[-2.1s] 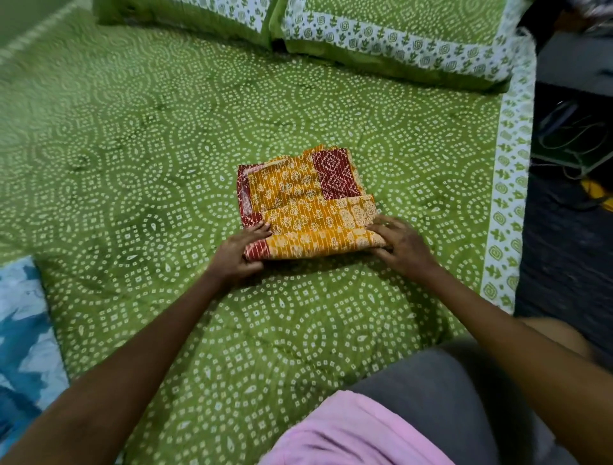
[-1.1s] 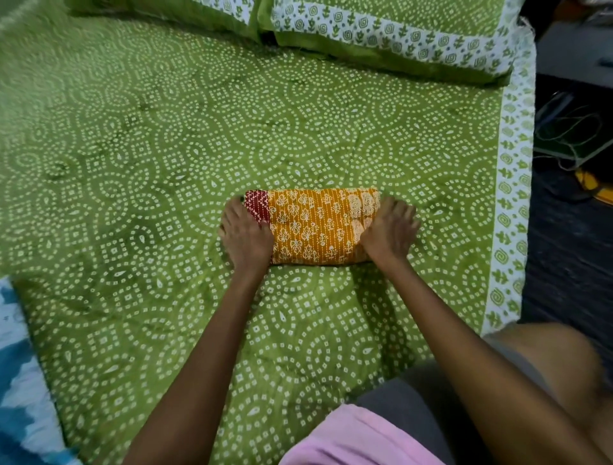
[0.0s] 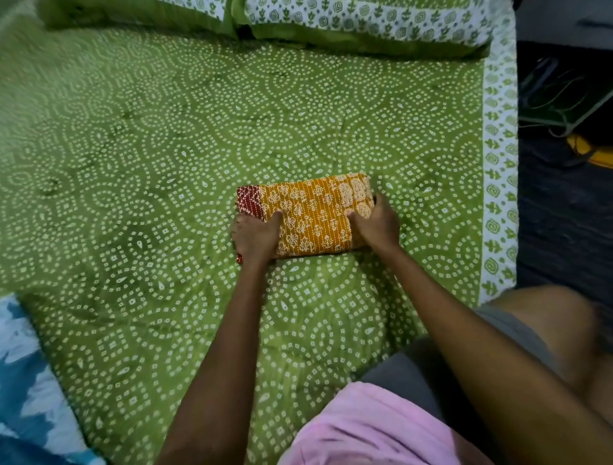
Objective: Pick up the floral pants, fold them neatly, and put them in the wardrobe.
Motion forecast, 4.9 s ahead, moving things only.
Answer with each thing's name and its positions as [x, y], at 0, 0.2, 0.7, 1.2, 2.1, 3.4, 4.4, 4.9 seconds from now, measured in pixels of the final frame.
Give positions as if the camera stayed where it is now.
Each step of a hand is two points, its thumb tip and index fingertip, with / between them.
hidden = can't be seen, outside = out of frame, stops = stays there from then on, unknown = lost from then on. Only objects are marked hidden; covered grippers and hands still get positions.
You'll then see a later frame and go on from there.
orange floral pants with red border: [306, 216] [307, 215] [412, 194] outside hidden hidden hidden hidden
left hand: [279, 210]/[245, 222] [274, 200]/[269, 210] [377, 185]/[347, 180] [602, 140]/[584, 136] unknown
right hand: [349, 210]/[374, 195] [342, 197]/[359, 200] [463, 208]/[457, 198] outside unknown

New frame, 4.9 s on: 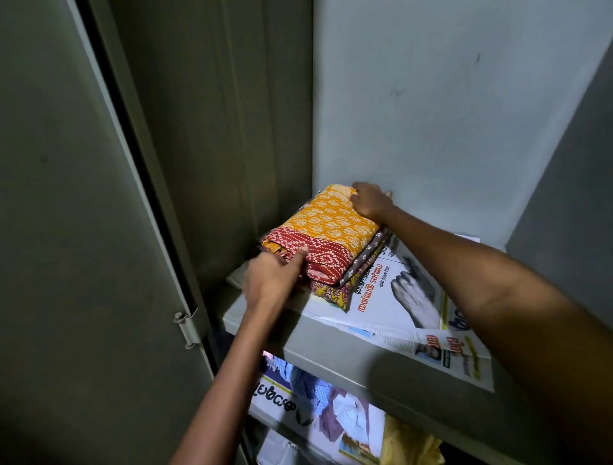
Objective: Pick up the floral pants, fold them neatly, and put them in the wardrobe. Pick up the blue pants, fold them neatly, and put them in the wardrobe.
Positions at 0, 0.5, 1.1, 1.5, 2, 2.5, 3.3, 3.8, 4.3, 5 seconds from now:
orange floral pants with red border: [324, 231] [327, 233] [332, 228] [334, 233] [339, 240] [339, 240] hidden hidden hidden hidden
left hand: [300, 243]/[292, 271] [357, 243]/[326, 215] [360, 249]/[324, 215] [328, 271]/[316, 254] outside unknown
right hand: [348, 195]/[351, 184] [337, 207]/[343, 190] [339, 228]/[336, 214] [357, 259]/[348, 254] outside/[301, 428] unknown

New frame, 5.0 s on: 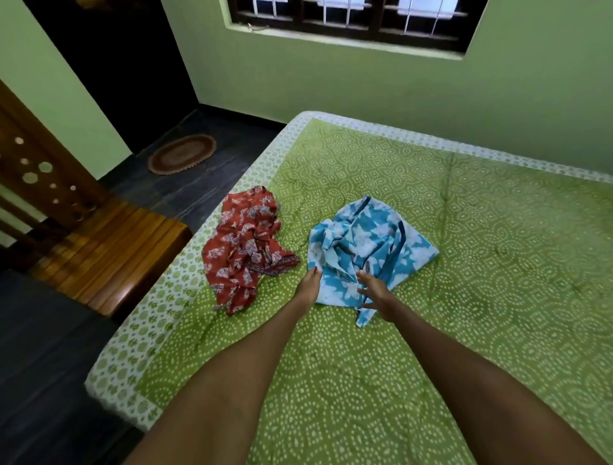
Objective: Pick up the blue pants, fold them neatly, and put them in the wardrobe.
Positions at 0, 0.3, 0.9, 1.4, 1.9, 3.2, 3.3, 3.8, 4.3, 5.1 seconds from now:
blue garment with white flowers: [366, 251] [365, 253] [357, 266] [362, 286] [354, 289] [469, 270] [471, 279] [482, 280] [488, 281] [487, 309]
left hand: [321, 268]/[316, 267] [326, 270]/[322, 268] [342, 281]/[327, 267] [342, 297]/[337, 287] [318, 288]/[321, 286] [409, 140]/[405, 145] [409, 145]/[402, 150] [429, 132]/[440, 134] [453, 120]/[446, 112] [456, 166]/[460, 171]
right hand: [359, 271]/[357, 274] [349, 276]/[346, 277] [316, 352]/[319, 359] [362, 318]/[360, 312] [362, 309]/[355, 303] outside outside outside outside outside

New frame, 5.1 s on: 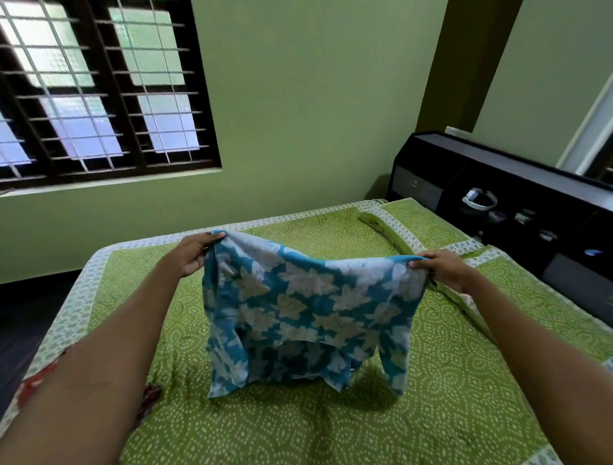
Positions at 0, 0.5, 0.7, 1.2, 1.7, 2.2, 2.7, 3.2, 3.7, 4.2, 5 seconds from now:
blue garment with white flowers: [308, 312] [305, 325] [307, 319] [301, 300] [306, 286] [307, 290] [318, 300] [332, 304] [348, 291] [376, 286] [436, 197]
left hand: [222, 238]/[224, 240] [327, 252]/[321, 252] [325, 237]/[318, 242] [294, 201]/[292, 195] [280, 180]/[280, 183] [279, 191]/[275, 197] [291, 211]/[287, 200] [301, 201]/[298, 197] [318, 194]/[319, 192] [363, 195]/[362, 194] [408, 159]/[404, 159]
right hand: [409, 268]/[408, 265] [326, 245]/[325, 245] [326, 237]/[324, 234] [347, 257]/[350, 241] [329, 218]/[323, 210] [337, 256]/[343, 243] [377, 225]/[388, 224] [398, 204]/[400, 211] [421, 199]/[422, 210] [446, 213]/[447, 218] [493, 169]/[488, 176]

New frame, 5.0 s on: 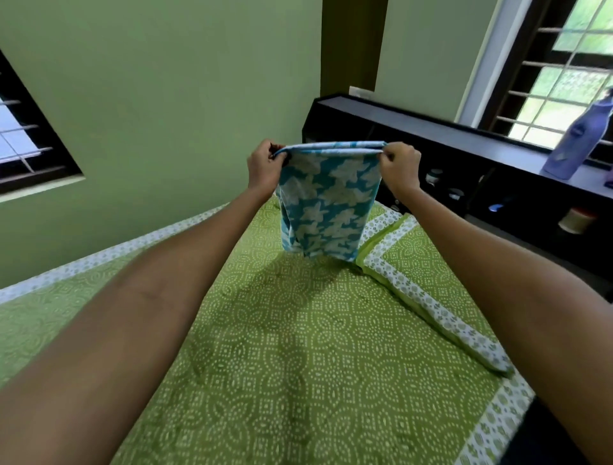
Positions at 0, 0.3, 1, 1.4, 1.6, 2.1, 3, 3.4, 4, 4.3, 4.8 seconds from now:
blue garment with white flowers: [328, 201] [333, 290] [326, 411] [331, 403] [330, 403] [330, 402] [322, 420] [320, 413] [321, 411] [323, 413] [324, 418]
left hand: [283, 155]/[279, 156] [289, 313]/[289, 309] outside outside/[313, 464] outside/[318, 459] outside/[314, 458] outside/[312, 459] [280, 413]/[282, 404] [281, 388]/[280, 393] [281, 378]/[290, 378] [243, 383]/[248, 363]
right hand: [388, 156]/[384, 166] [393, 319]/[393, 324] outside outside outside [332, 424]/[347, 397] outside [284, 445]/[313, 431] [325, 414]/[320, 422] [321, 419]/[325, 416] [321, 422]/[328, 419]

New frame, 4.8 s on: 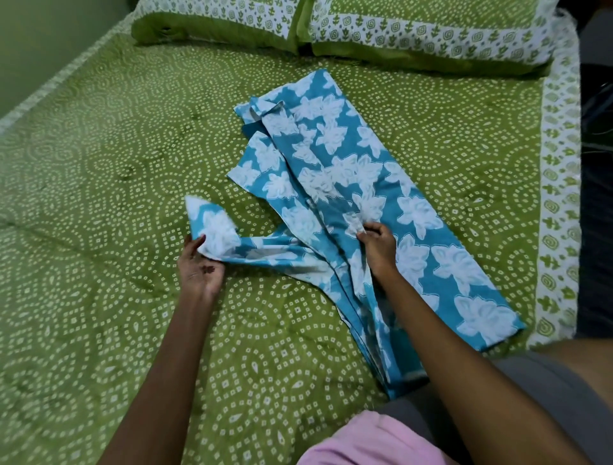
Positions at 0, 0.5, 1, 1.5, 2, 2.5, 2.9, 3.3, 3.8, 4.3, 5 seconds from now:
blue garment with white flowers: [362, 219] [359, 225] [352, 227] [348, 233] [345, 233] [354, 225] [356, 222] [352, 225] [352, 228] [353, 231] [350, 232]
left hand: [215, 235]/[210, 220] [155, 260]/[143, 248] [142, 302]/[134, 310] [127, 322]/[122, 324] [122, 315]/[121, 322] [283, 252]/[282, 250] [281, 183]/[288, 185] [198, 209]/[188, 207] [154, 271]/[170, 270] [145, 323]/[143, 333] [139, 332]/[116, 342]
right hand: [357, 232]/[363, 225] [309, 271]/[304, 264] [311, 300]/[305, 299] [279, 341]/[272, 336] [261, 319]/[262, 322] [325, 269]/[327, 252] [332, 260]/[331, 262] [327, 266]/[324, 262] [336, 279]/[330, 270] [337, 285]/[328, 274] [334, 308]/[334, 292]

